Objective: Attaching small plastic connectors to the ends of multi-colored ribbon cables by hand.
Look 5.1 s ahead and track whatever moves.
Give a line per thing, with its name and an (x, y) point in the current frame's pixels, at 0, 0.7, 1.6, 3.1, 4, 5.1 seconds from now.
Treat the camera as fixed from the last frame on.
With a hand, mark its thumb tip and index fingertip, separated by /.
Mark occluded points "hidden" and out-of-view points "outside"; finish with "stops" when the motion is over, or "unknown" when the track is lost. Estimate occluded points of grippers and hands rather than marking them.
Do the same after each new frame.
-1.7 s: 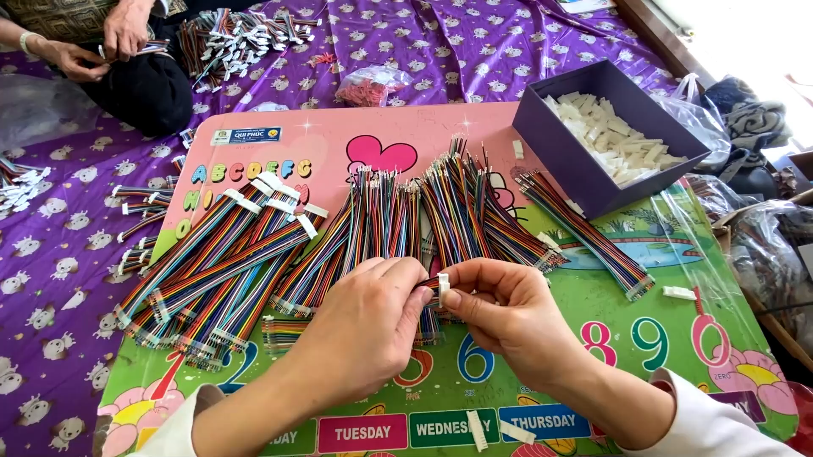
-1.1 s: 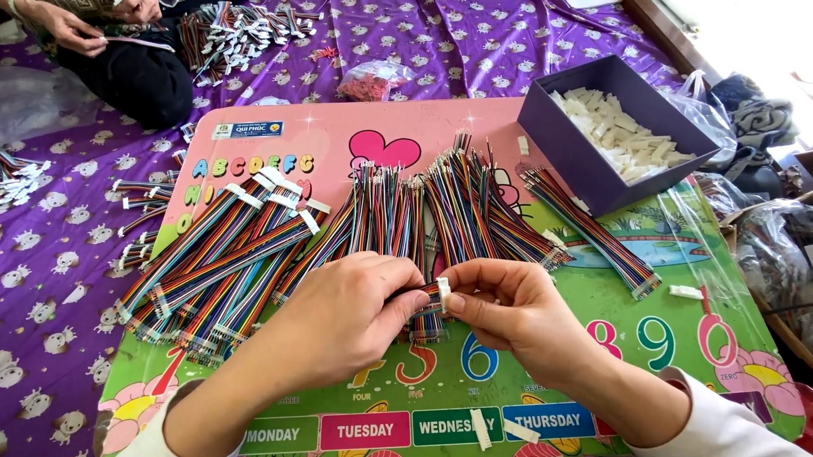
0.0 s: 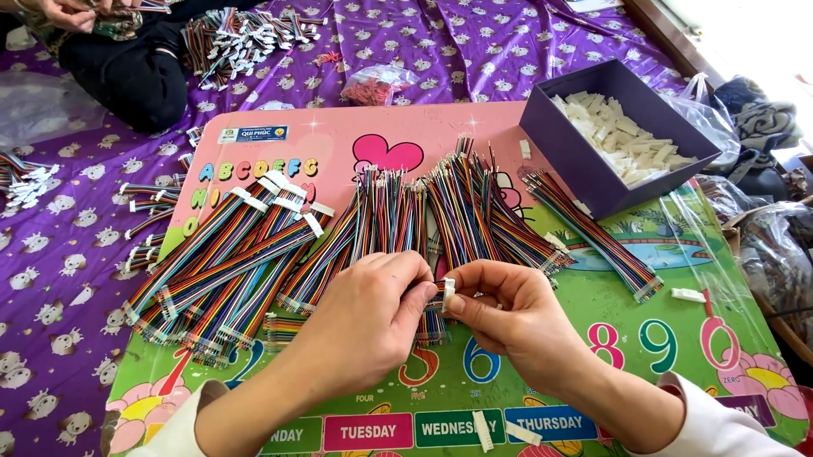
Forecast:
rainbow ribbon cable: (358, 312) (372, 328) (234, 244) hidden hidden hidden
small white plastic connector: (448, 292) (446, 301) (293, 194) hidden hidden hidden
rainbow ribbon cable: (594, 232) (594, 232) (594, 232) (408, 199) (353, 280) (393, 360)
left hand: (427, 289)/(417, 300) (413, 292)/(406, 304) (302, 207)/(296, 181) (426, 287)/(462, 265) (340, 209)/(369, 198) (442, 315)/(445, 328)
right hand: (453, 307)/(446, 289) (455, 310)/(440, 297) (609, 266)/(659, 257) (439, 294)/(427, 312) (418, 375)/(387, 372) (453, 279)/(437, 289)

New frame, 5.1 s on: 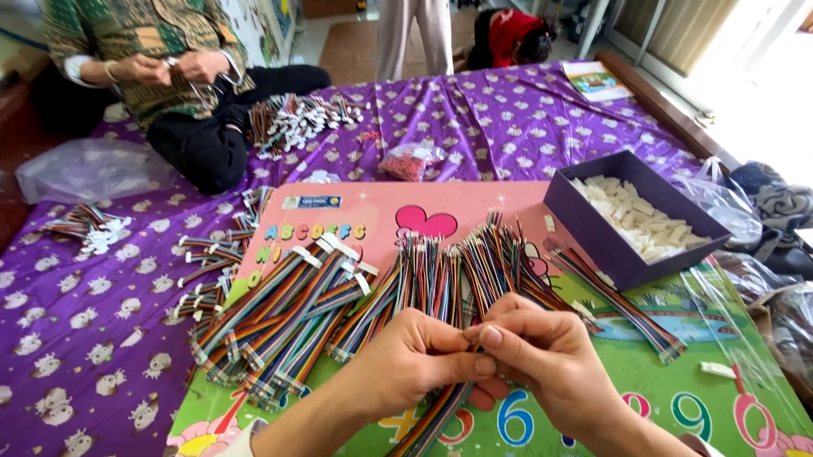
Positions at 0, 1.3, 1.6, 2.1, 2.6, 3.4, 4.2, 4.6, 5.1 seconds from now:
rainbow ribbon cable: (441, 406) (423, 382) (421, 386) (414, 391) (420, 395) (417, 393) (413, 394) (409, 391) (414, 387)
left hand: (483, 367)/(486, 380) (483, 352)/(500, 354) (482, 350)/(496, 356) (483, 351)/(494, 358) (485, 362)/(499, 368) (483, 349)/(497, 356) (484, 350)/(491, 365) (478, 347)/(491, 353) (486, 347)/(493, 366)
right hand: (491, 335)/(476, 344) (504, 326)/(485, 333) (506, 324)/(482, 324) (500, 327)/(478, 330) (504, 326)/(488, 338) (501, 332)/(480, 332) (491, 335)/(474, 337) (493, 345)/(472, 317) (494, 333)/(479, 331)

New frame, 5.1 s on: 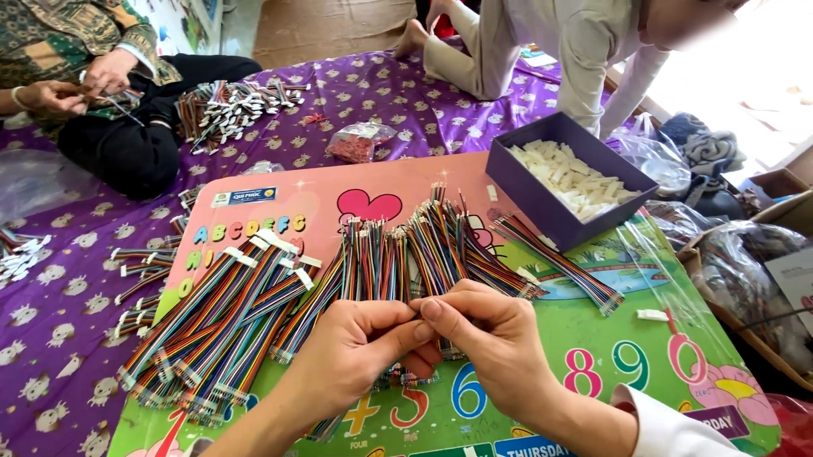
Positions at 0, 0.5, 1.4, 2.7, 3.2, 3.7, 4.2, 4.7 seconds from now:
rainbow ribbon cable: (365, 378) (360, 365) (354, 375) (338, 385) stops
left hand: (425, 329)/(435, 348) (416, 329)/(431, 339) (407, 349)/(415, 367) (398, 359)/(401, 376) (398, 364)/(397, 380) (397, 363)/(402, 377) (397, 366)/(394, 384) (397, 372)/(397, 389)
right hand: (432, 314)/(419, 314) (446, 296)/(418, 268) (427, 344)/(399, 301) (435, 339)/(416, 327) (434, 339)/(417, 330) (435, 338)/(418, 328) (433, 339)/(419, 332) (430, 355)/(415, 344)

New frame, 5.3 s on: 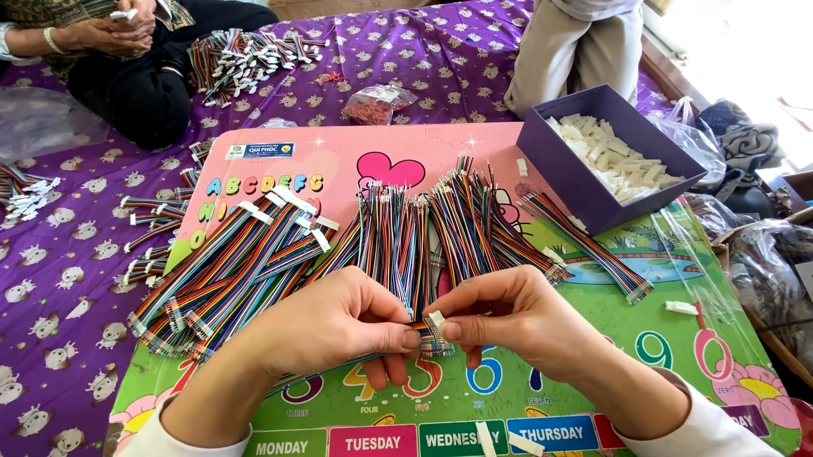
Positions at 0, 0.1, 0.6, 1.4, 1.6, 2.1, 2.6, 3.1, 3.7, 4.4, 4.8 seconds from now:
rainbow ribbon cable: (346, 358) (346, 356) (343, 353) (358, 348) (359, 347) (363, 353) (351, 341) (349, 330) (349, 306) (352, 306) (330, 295)
small white plastic connector: (438, 322) (436, 319) (434, 315) (439, 304) (440, 301) (439, 302) (430, 308) (429, 313) (437, 291) (437, 292) (408, 258)
left hand: (413, 348)/(408, 364) (411, 346)/(402, 367) (406, 342)/(399, 362) (408, 321)/(403, 339) (405, 306)/(396, 335) (410, 309)/(402, 333) (409, 329)/(402, 351) (411, 330)/(392, 356) (410, 307)/(400, 315) (409, 314)/(399, 317) (386, 283)/(406, 272)
right hand: (449, 335)/(434, 318) (446, 329)/(436, 318) (441, 330)/(432, 318) (445, 317)/(435, 305) (447, 315)/(436, 299) (447, 313)/(437, 300) (436, 323)/(428, 310) (433, 327)/(427, 318) (441, 301)/(431, 289) (441, 300)/(430, 287) (448, 294)/(428, 266)

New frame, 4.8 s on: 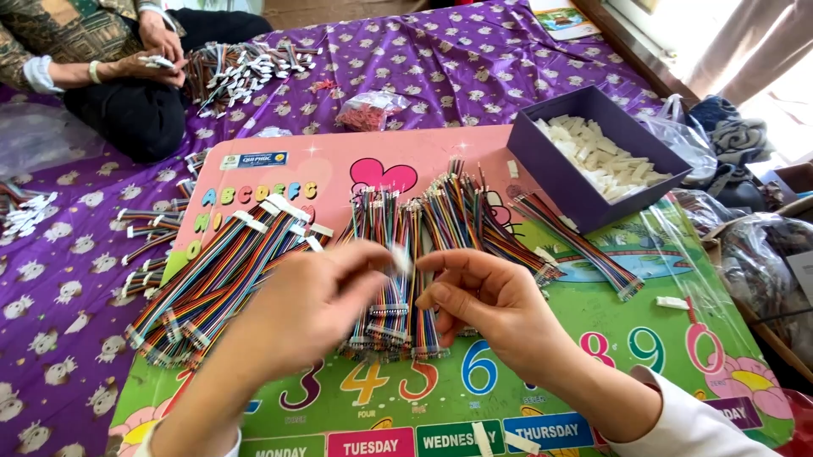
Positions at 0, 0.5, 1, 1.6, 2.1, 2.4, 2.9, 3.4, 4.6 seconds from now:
rainbow ribbon cable: (579, 245) (579, 245) (579, 245) (595, 232) (387, 242) (387, 232) (411, 218) (406, 246) (400, 374)
small white plastic connector: (672, 302) (672, 302) (677, 279) hidden hidden hidden hidden hidden hidden
left hand: (378, 285)/(398, 273) (334, 254)/(326, 214) (375, 256)/(376, 231) (410, 279)/(413, 265) (430, 283)/(453, 270) (426, 281)/(449, 271) (440, 302)/(470, 282) (420, 277)/(446, 270) (447, 329)/(465, 322)
right hand: (440, 294)/(420, 267) (657, 273)/(637, 257) (673, 269)/(653, 256) (630, 264)/(632, 260) (456, 284)/(439, 294) (437, 308)/(442, 329) (446, 304)/(438, 328) (426, 332)/(435, 366) (458, 291)/(437, 299)

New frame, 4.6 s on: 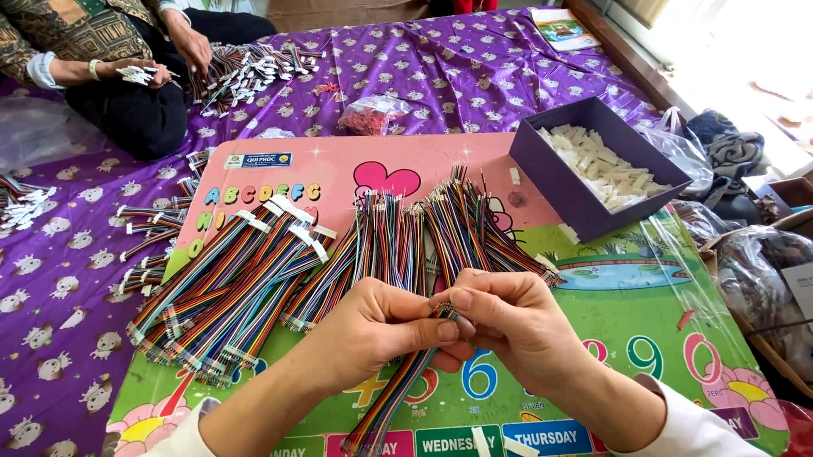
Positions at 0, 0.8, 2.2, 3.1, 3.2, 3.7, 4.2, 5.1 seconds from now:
rainbow ribbon cable: (404, 378) (399, 382) (402, 375) (411, 336) (405, 331) (416, 306) (415, 305) (402, 307)
left hand: (450, 334)/(468, 328) (446, 334)/(465, 323) (456, 322)/(469, 328) (441, 306)/(447, 297) (430, 305)/(436, 294) (427, 302)/(431, 290) (421, 304)/(426, 302) (409, 309)/(412, 317)
right hand: (461, 297)/(440, 304) (450, 310)/(436, 308) (458, 293)/(448, 300) (770, 364)/(767, 358) (752, 363)/(747, 361) (707, 353)/(712, 349) (706, 351)/(726, 344) outside

